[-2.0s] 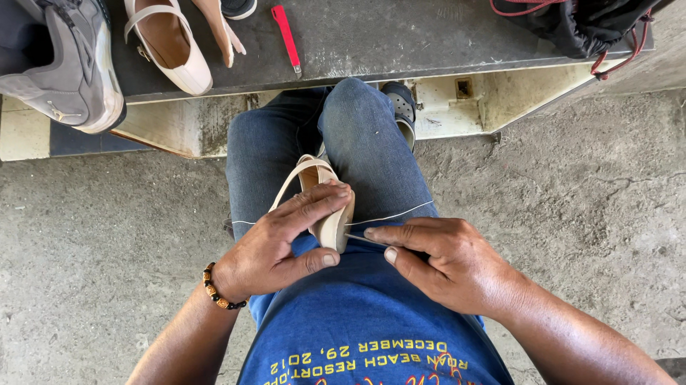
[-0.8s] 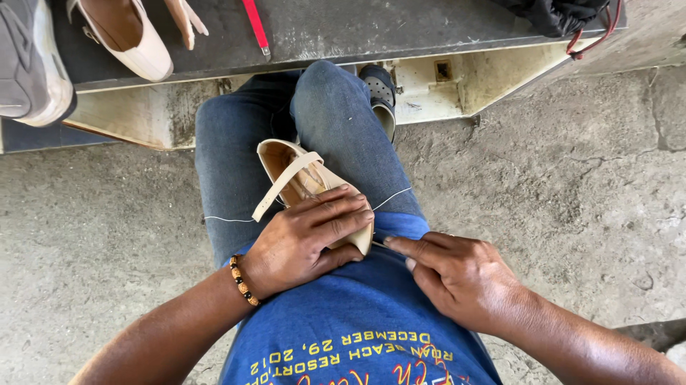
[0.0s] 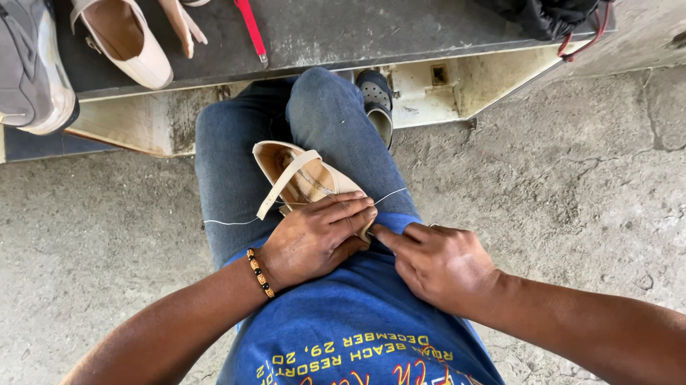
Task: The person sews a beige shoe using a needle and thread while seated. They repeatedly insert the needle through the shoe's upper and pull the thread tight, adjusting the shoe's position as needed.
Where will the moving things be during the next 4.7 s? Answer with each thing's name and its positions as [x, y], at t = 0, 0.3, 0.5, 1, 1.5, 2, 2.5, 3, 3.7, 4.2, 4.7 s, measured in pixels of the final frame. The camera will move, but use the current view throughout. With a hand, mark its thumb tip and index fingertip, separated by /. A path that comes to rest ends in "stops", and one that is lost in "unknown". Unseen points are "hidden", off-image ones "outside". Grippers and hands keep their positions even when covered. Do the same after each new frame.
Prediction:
beige strap shoe: [314, 188] [313, 187] [311, 186] [337, 189] [330, 189] [331, 187] [330, 184] [329, 184] [343, 194] [344, 199] [343, 187]
stitching awl needle: [384, 242] [386, 238] [382, 238] [426, 196] [431, 190] [431, 187] [432, 180] [435, 179] [431, 205] [426, 212] [407, 202]
white sewing thread: [390, 195] [390, 195] [390, 195] [211, 232] [255, 228] [280, 220] [203, 228] [254, 206] [405, 190] stops
left hand: [373, 242]/[378, 213] [372, 239]/[376, 210] [371, 238]/[376, 209] [334, 195]/[337, 176] [262, 192]/[264, 183] [279, 195]/[283, 188] [309, 209]/[311, 203] [187, 236]/[186, 223] [349, 209]/[334, 220] [357, 213]/[348, 221] [346, 198]/[329, 205]
right hand: [405, 254]/[372, 231] [398, 248]/[378, 235] [392, 244]/[374, 227] [423, 199]/[408, 194] [428, 190]/[411, 180] [425, 195]/[412, 176] [429, 187]/[416, 170] [430, 186]/[417, 167] [427, 215]/[411, 202] [436, 219]/[423, 208] [407, 207]/[415, 183]

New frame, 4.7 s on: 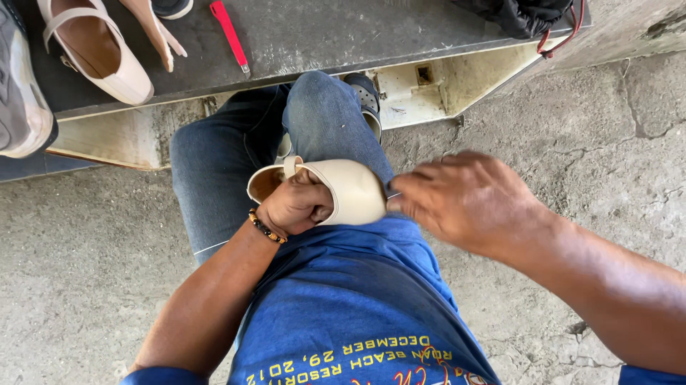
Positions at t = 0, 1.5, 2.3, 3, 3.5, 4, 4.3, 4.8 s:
beige strap shoe: [330, 191] [303, 203] [294, 191] [295, 191] [293, 193] [289, 198] [295, 195] [294, 195]
stitching awl needle: [394, 203] [373, 211] [361, 189] [354, 188] [428, 194] [346, 181] [367, 188] [331, 188]
white sewing thread: [392, 196] [279, 227] [324, 181] [322, 187] [359, 185] [266, 228] [333, 191] [268, 217]
left hand: [334, 202]/[317, 211] [248, 233]/[232, 206] [297, 216]/[286, 202] [296, 218]/[284, 200] [296, 221]/[288, 210] [188, 285]/[192, 295] [283, 226]/[276, 208] [242, 229]/[211, 260]
right hand: [395, 209]/[401, 184] [382, 220]/[370, 211] [364, 200]/[355, 186] [360, 192]/[351, 184] [424, 201]/[406, 197] [339, 200]/[333, 171] [381, 219]/[345, 207] [313, 202]/[354, 193]

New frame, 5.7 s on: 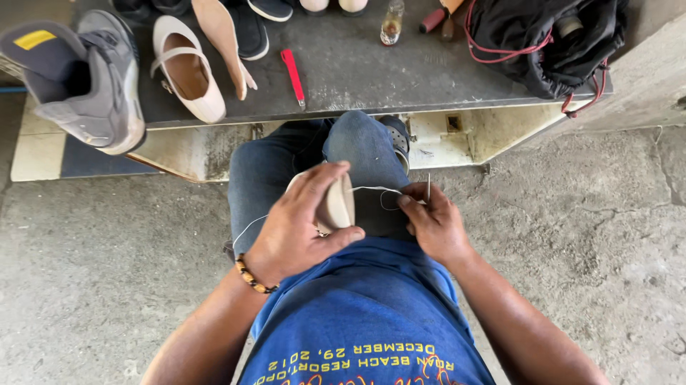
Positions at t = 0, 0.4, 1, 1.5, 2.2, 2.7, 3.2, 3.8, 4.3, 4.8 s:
beige strap shoe: [330, 201] [328, 158] [344, 141] [349, 132] [352, 146] [350, 150] [348, 158] [348, 185] [369, 182] [378, 189]
stitching awl needle: [428, 195] [401, 171] [395, 133] [397, 126] [396, 129] [388, 147] [379, 147] [417, 142] [456, 154] [469, 177]
white sewing thread: [377, 190] [373, 186] [395, 186] [395, 186] [395, 186] [395, 186] [395, 186] [407, 193] [326, 186] [334, 198]
left hand: [367, 233]/[346, 164] [357, 156]/[348, 97] [357, 143]/[369, 111] [355, 130]/[372, 109] [366, 131]/[376, 121] [372, 135]/[383, 125] [370, 142]/[380, 127] [323, 181]/[330, 161] [294, 190]/[288, 179] [270, 210]/[280, 213]
right hand: [403, 200]/[403, 193] [399, 157]/[386, 161] [399, 138]/[382, 127] [402, 131]/[384, 119] [416, 137]/[386, 123] [418, 144]/[388, 149] [404, 157]/[383, 141] [421, 144]/[401, 146] [456, 160]/[441, 153] [467, 180]/[452, 171]

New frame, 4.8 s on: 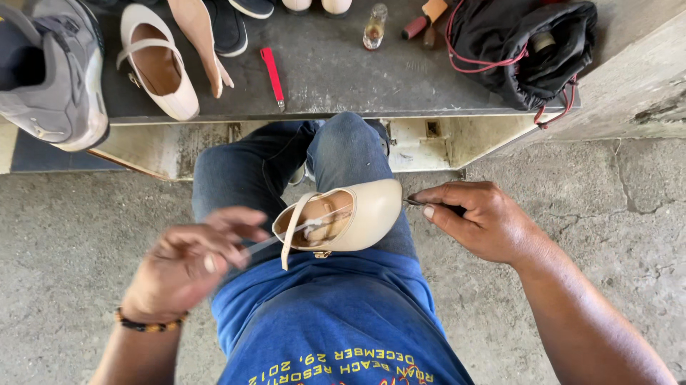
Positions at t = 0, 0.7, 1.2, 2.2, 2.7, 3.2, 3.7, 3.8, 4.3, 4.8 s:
beige strap shoe: [341, 217] [336, 236] [317, 216] [293, 229] [292, 229] [294, 226] [290, 225] [286, 231] [298, 221] [294, 228]
stitching awl needle: [431, 204] [404, 227] [371, 209] [361, 226] [353, 221] [355, 233] [445, 215] [366, 204] [343, 199] [340, 214]
white sewing thread: [295, 231] [201, 279] [370, 234] [259, 236] [271, 236] [335, 231] [359, 198] [334, 203] [436, 195] [277, 244]
left hand: [222, 258]/[235, 261] [345, 234]/[353, 236] [317, 231]/[341, 213] [216, 245]/[215, 220] [268, 253]/[259, 226] [295, 250]/[286, 236] [265, 254]/[261, 261] [229, 273]/[219, 294] [302, 246]/[295, 236] [248, 255]/[241, 286]
right hand: [428, 207]/[414, 198] [410, 221]/[438, 249] [372, 220]/[375, 214] [362, 225]/[349, 242] [353, 225]/[341, 220] [358, 232]/[341, 231] [469, 263]/[467, 238] [350, 217]/[338, 186] [318, 235]/[356, 207] [319, 226]/[355, 224]

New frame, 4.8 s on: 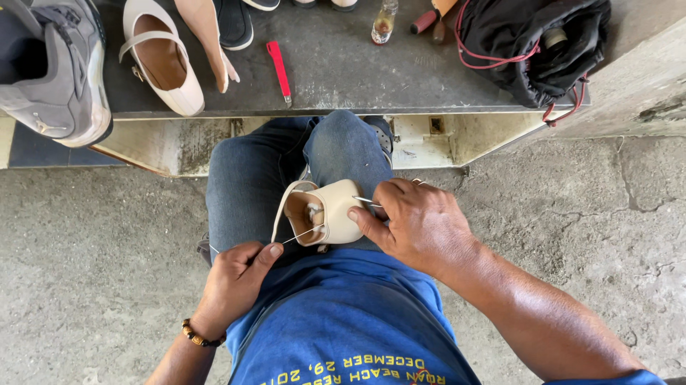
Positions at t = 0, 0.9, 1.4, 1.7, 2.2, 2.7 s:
beige strap shoe: [326, 214] [293, 234] [290, 216] [279, 211] [267, 207] [266, 197]
stitching awl needle: [372, 203] [406, 191] [393, 190] stops
white sewing thread: [302, 233] [350, 190] [344, 213] [338, 207] [333, 195] [335, 193]
left hand: [273, 242]/[264, 272] [260, 268]/[299, 218] [259, 246]/[298, 215] [250, 234]/[282, 200] [237, 236]/[263, 212] [251, 201]/[270, 188]
right hand: [351, 213]/[386, 215] [387, 198]/[385, 194] [387, 202]/[377, 204] [390, 209]/[378, 208] [388, 204]/[381, 199] [384, 204]/[379, 198]

